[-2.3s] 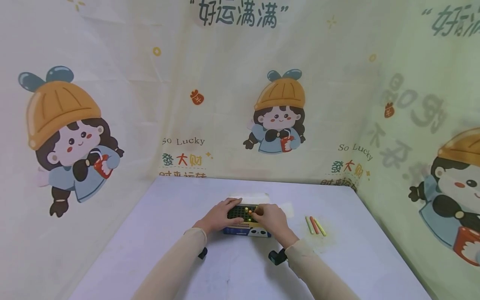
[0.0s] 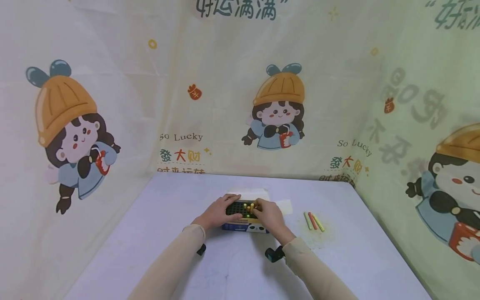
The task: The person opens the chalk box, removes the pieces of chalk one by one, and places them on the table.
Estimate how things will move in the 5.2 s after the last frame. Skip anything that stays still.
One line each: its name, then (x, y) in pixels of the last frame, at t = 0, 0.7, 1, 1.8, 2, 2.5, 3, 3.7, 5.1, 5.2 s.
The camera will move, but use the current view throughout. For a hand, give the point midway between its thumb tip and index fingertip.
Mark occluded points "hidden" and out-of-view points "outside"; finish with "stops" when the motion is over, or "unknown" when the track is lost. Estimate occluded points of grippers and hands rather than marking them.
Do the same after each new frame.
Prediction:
yellow chalk stick: (253, 207) (255, 205) (255, 206) (267, 197) (267, 197) (273, 194) (275, 195) (291, 201) (305, 220) (305, 220)
right hand: (251, 212) (255, 207) (256, 206) (268, 190) (268, 191) (272, 194) (277, 198) (294, 205) (307, 224) (308, 224)

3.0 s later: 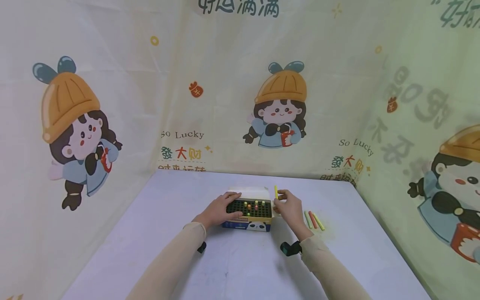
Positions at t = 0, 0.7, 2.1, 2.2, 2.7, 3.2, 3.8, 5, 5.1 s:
yellow chalk stick: (276, 194) (291, 200) (306, 219) stops
right hand: (277, 197) (295, 204) (307, 222) (308, 223) (309, 222) (307, 200) (273, 190) (255, 208) (256, 207)

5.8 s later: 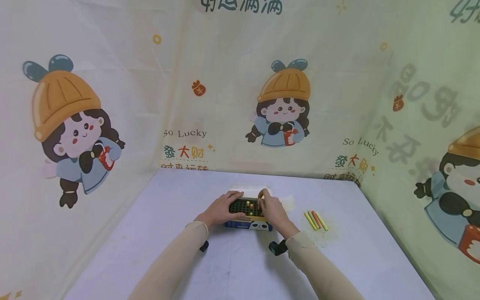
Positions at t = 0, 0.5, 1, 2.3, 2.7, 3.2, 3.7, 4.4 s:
pink chalk stick: (259, 203) (261, 203) (262, 202) (285, 192) (297, 199) (305, 206) (305, 210) (304, 216)
right hand: (258, 202) (258, 207) (259, 205) (286, 191) (298, 198) (306, 210) (307, 217) (310, 221)

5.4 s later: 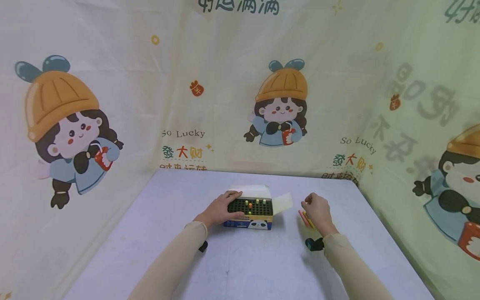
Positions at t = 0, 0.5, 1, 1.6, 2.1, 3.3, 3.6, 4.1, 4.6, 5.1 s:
right hand: (306, 205) (299, 196) (290, 190) (269, 194) (253, 208) (249, 211) (248, 212) (247, 213) (247, 209) (248, 213)

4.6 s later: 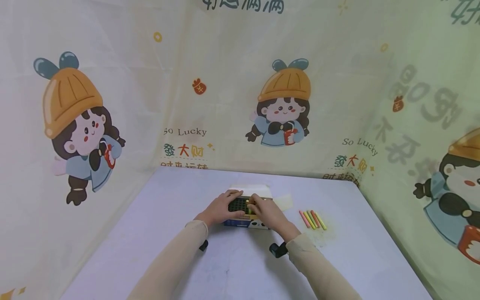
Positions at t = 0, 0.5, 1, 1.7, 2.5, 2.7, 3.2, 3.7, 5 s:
light green chalk stick: (251, 208) (251, 208) (255, 204) (267, 194) (288, 195) (290, 196) (296, 199) (298, 204) (300, 214)
right hand: (248, 209) (249, 212) (251, 204) (266, 196) (287, 196) (290, 198) (297, 199) (299, 205) (307, 221)

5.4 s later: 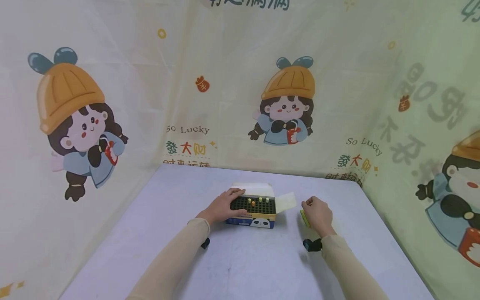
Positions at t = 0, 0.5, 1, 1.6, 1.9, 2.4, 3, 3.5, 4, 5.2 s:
orange chalk stick: (253, 203) (253, 203) (253, 203) (253, 203) (253, 204) (253, 202) (254, 200) (254, 198) (256, 195) (268, 188)
right hand: (307, 207) (298, 189) (287, 189) (259, 200) (252, 207) (252, 204) (253, 200) (253, 202) (254, 199) (266, 198)

